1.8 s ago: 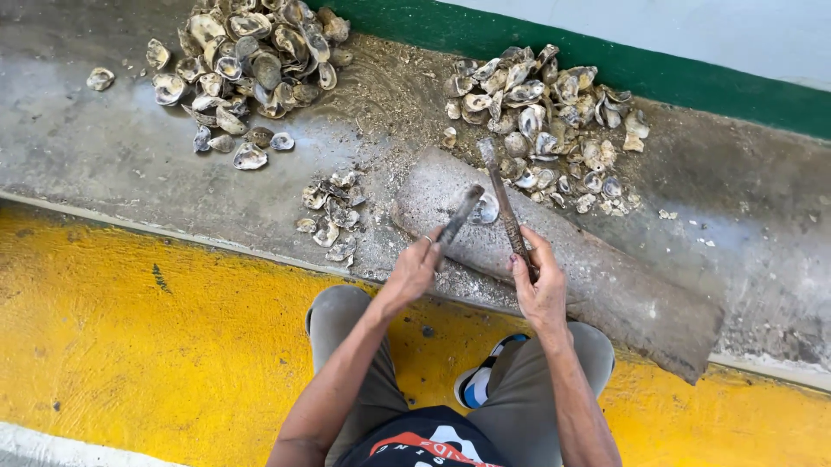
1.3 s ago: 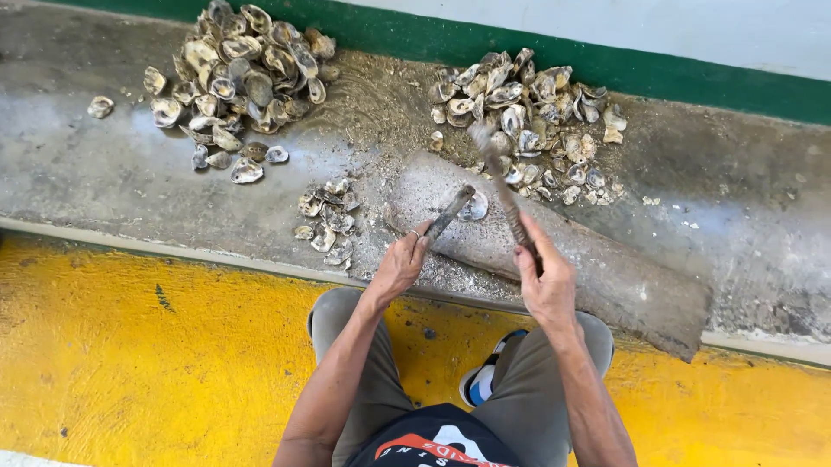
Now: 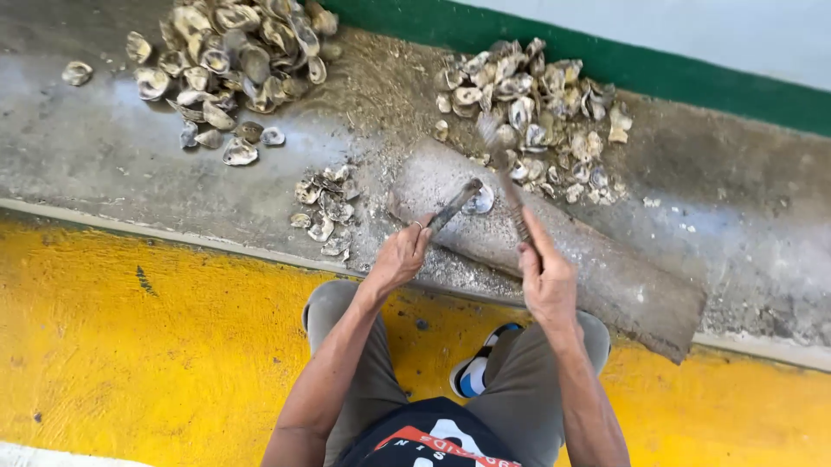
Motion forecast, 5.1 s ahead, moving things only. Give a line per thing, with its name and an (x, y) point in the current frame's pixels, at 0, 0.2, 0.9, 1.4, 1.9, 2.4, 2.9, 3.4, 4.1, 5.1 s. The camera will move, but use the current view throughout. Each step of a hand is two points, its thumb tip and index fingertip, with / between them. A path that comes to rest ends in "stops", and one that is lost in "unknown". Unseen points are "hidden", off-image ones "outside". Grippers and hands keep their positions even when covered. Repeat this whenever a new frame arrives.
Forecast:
hammer with rusty rebar handle: (508, 189) (500, 202) (499, 194) (506, 207) (513, 206) (538, 208) (527, 207) (519, 205) (523, 199) (487, 173)
gray-handled punch tool: (449, 211) (450, 213) (488, 261) (478, 278) (485, 280) (509, 281) (512, 276) (501, 274) (503, 267) (480, 239)
round gray-white oyster shell: (478, 197) (478, 197) (478, 197) (469, 211) (466, 211) (477, 212) (445, 221) (445, 195) (458, 212) (469, 210)
left hand: (427, 233)/(430, 220) (428, 230)/(428, 217) (457, 252)/(454, 233) (467, 222)/(462, 203) (458, 222)/(456, 202) (467, 221)/(460, 215) (430, 207)/(428, 210) (435, 181)/(431, 187) (447, 193)/(446, 196) (459, 193)/(461, 179)
right hand: (524, 248)/(532, 213) (510, 252)/(511, 223) (486, 239)/(499, 222) (479, 265)/(498, 244) (485, 267)/(503, 244) (509, 270)/(531, 245) (513, 259)/(530, 239) (502, 250)/(524, 234) (504, 247)/(525, 232) (479, 223)/(496, 203)

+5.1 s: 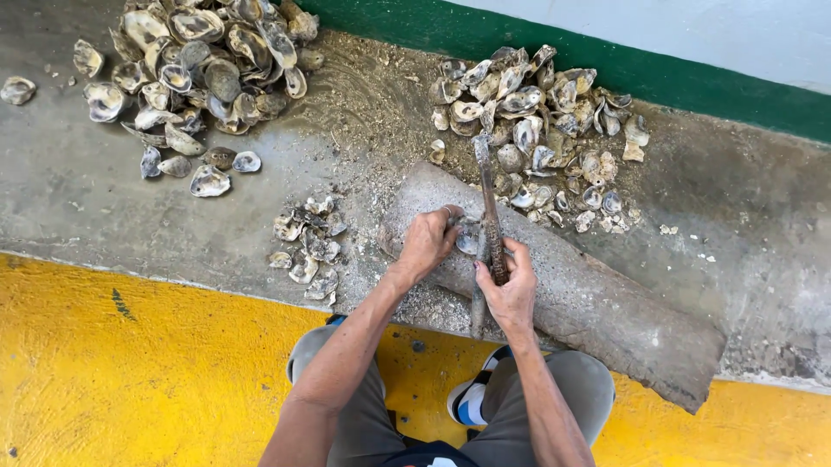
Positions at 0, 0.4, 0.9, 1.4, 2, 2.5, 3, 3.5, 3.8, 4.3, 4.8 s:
hammer with rusty rebar handle: (490, 208) (485, 205) (510, 227) (507, 256) (526, 252) (501, 247) (507, 267) (501, 243) (500, 235) (507, 245) (511, 241)
gray-handled punch tool: (480, 283) (476, 282) (464, 240) (462, 253) (463, 251) (460, 252) (454, 254) (457, 255) (480, 306) (485, 302) (492, 308)
left hand: (458, 226)/(460, 209) (475, 259)/(464, 240) (453, 266)/(448, 238) (454, 270)/(455, 243) (451, 268)/(455, 243) (449, 271)/(457, 245) (444, 271)/(450, 245) (446, 274)/(450, 249) (472, 285)/(476, 265) (467, 248)/(457, 230) (469, 243)/(465, 231)
right hand: (480, 264)/(499, 242) (473, 257)/(495, 238) (512, 282)/(530, 243) (515, 298)/(526, 264) (527, 303)/(539, 270) (508, 297)/(513, 263) (514, 307)/(524, 281) (504, 292)/(518, 262) (479, 288)/(507, 265) (483, 299)/(504, 272) (491, 302)/(515, 271)

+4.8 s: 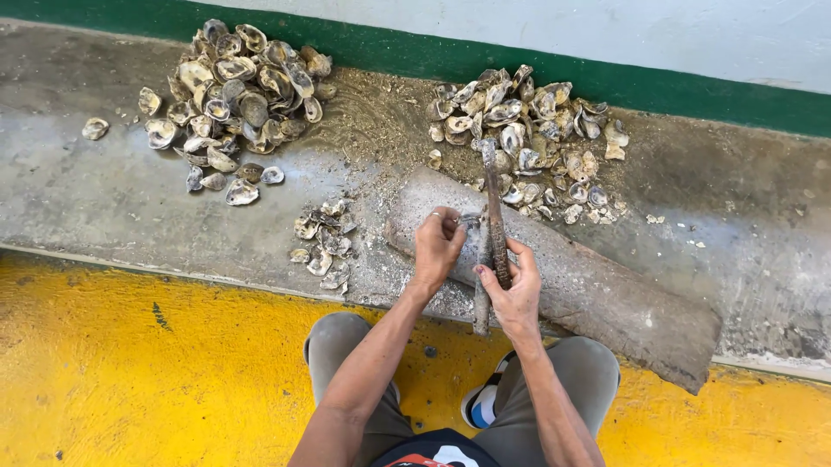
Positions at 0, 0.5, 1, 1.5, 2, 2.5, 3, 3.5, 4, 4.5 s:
hammer with rusty rebar handle: (495, 214) (504, 209) (520, 218) (512, 225) (508, 223) (511, 224) (522, 209) (497, 222) (491, 228) (489, 224)
gray-handled punch tool: (483, 275) (501, 277) (513, 277) (504, 276) (499, 275) (503, 275) (509, 266) (502, 276) (501, 279) (495, 283)
round gray-white oyster shell: (467, 222) (454, 215) (404, 215) hidden hidden hidden hidden hidden hidden hidden
small oval cream oyster shell: (457, 125) (457, 125) (457, 125) (457, 125) (455, 130) (453, 136) (459, 228) (462, 232) (463, 231) (461, 241)
left hand: (462, 226)/(458, 216) (437, 213)/(438, 204) (388, 200)/(388, 198) (314, 92)/(309, 79) (452, 132)/(460, 114) (446, 139)/(451, 138) (459, 241)/(458, 237) (461, 250)/(465, 241) (462, 253)/(470, 243) (495, 308)/(486, 285)
right hand: (481, 268)/(501, 242) (497, 267)/(515, 240) (513, 269)/(527, 250) (503, 267)/(517, 248) (497, 268)/(515, 247) (502, 265)/(520, 243) (504, 261)/(532, 235) (496, 273)/(517, 242) (494, 275)/(512, 244) (487, 275)/(506, 245)

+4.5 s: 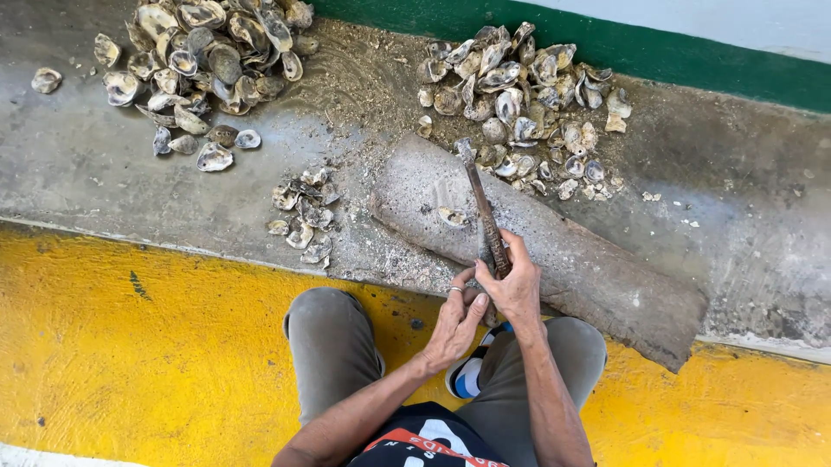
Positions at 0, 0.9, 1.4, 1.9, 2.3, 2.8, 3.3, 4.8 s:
hammer with rusty rebar handle: (483, 208) (494, 239) (502, 238) (497, 248) (541, 219) (512, 232) (491, 243) (512, 243)
gray-handled punch tool: (487, 270) (452, 251) (458, 249) (451, 247) (456, 241) (453, 241) (449, 244) (461, 235)
left hand: (485, 297)/(477, 271) (433, 270)/(441, 256) (438, 268)/(440, 253) (434, 263)/(439, 246) (433, 259)/(437, 241) (431, 256)/(436, 240) (431, 258)/(436, 243) (440, 254)/(448, 244)
right hand: (479, 262)/(500, 231) (501, 291)/(505, 273) (507, 294)/(518, 270) (506, 294)/(517, 264) (538, 295)/(557, 266) (517, 294)/(528, 265) (506, 291)/(508, 262) (505, 294)/(509, 281)

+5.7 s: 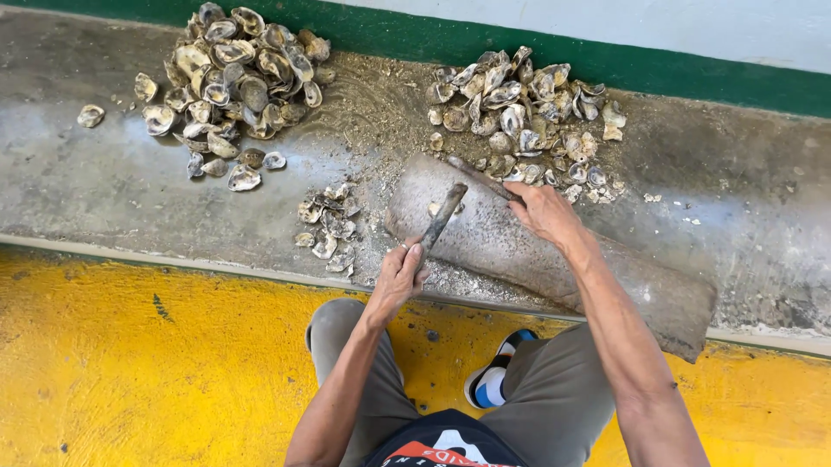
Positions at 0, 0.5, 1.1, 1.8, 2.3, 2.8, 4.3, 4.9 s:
hammer with rusty rebar handle: (491, 184) (474, 197) (510, 222) (545, 206) (545, 208) (518, 227) (511, 227) (527, 200)
gray-handled punch tool: (439, 222) (427, 234) (456, 241) (457, 239) (457, 242) (457, 240) (490, 283) (518, 263)
long rounded wooden slab: (551, 254) (542, 257) (534, 257) stops
small oval cream oyster shell: (441, 209) (441, 209) (441, 209) (441, 209) (441, 209) (441, 209) (464, 217) (433, 194)
left hand: (419, 246)/(427, 237) (409, 261)/(416, 250) (434, 261)/(436, 252) (437, 255)/(437, 250) (438, 257)/(436, 251) (436, 254)/(439, 251) (457, 226)/(454, 222) (429, 216)/(422, 201)
right hand: (511, 204)/(508, 187) (496, 225)/(491, 205) (517, 259)/(523, 232) (549, 277)/(558, 244) (548, 277)/(559, 245) (537, 274)/(552, 247) (489, 280)/(511, 259) (520, 265)/(529, 245)

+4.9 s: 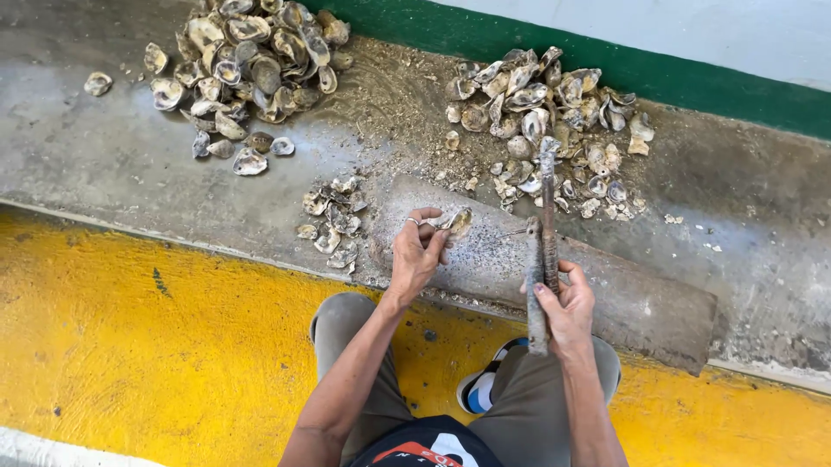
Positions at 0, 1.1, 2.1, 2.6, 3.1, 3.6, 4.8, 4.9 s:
hammer with rusty rebar handle: (549, 221) (541, 240) stops
gray-handled punch tool: (535, 285) (523, 302) (516, 305) (519, 311) (521, 306) (515, 304) (498, 298) (484, 288)
round brown oyster shell with white inside: (474, 118) (474, 118) (474, 118) (474, 118) (480, 115) (480, 225) stops
left hand: (446, 230)/(440, 214) (437, 221)/(437, 217) (435, 152)/(432, 144) (468, 147)/(469, 145) (476, 150)/(481, 126) (460, 229)/(463, 220) (489, 325)/(495, 311) (470, 315)/(478, 304)
right hand: (537, 287)/(547, 267) (525, 287)/(540, 274) (518, 288)/(533, 273) (522, 283)/(536, 270) (522, 284)/(537, 271) (515, 286)/(532, 273) (533, 279)/(539, 274) (529, 280)/(537, 274)

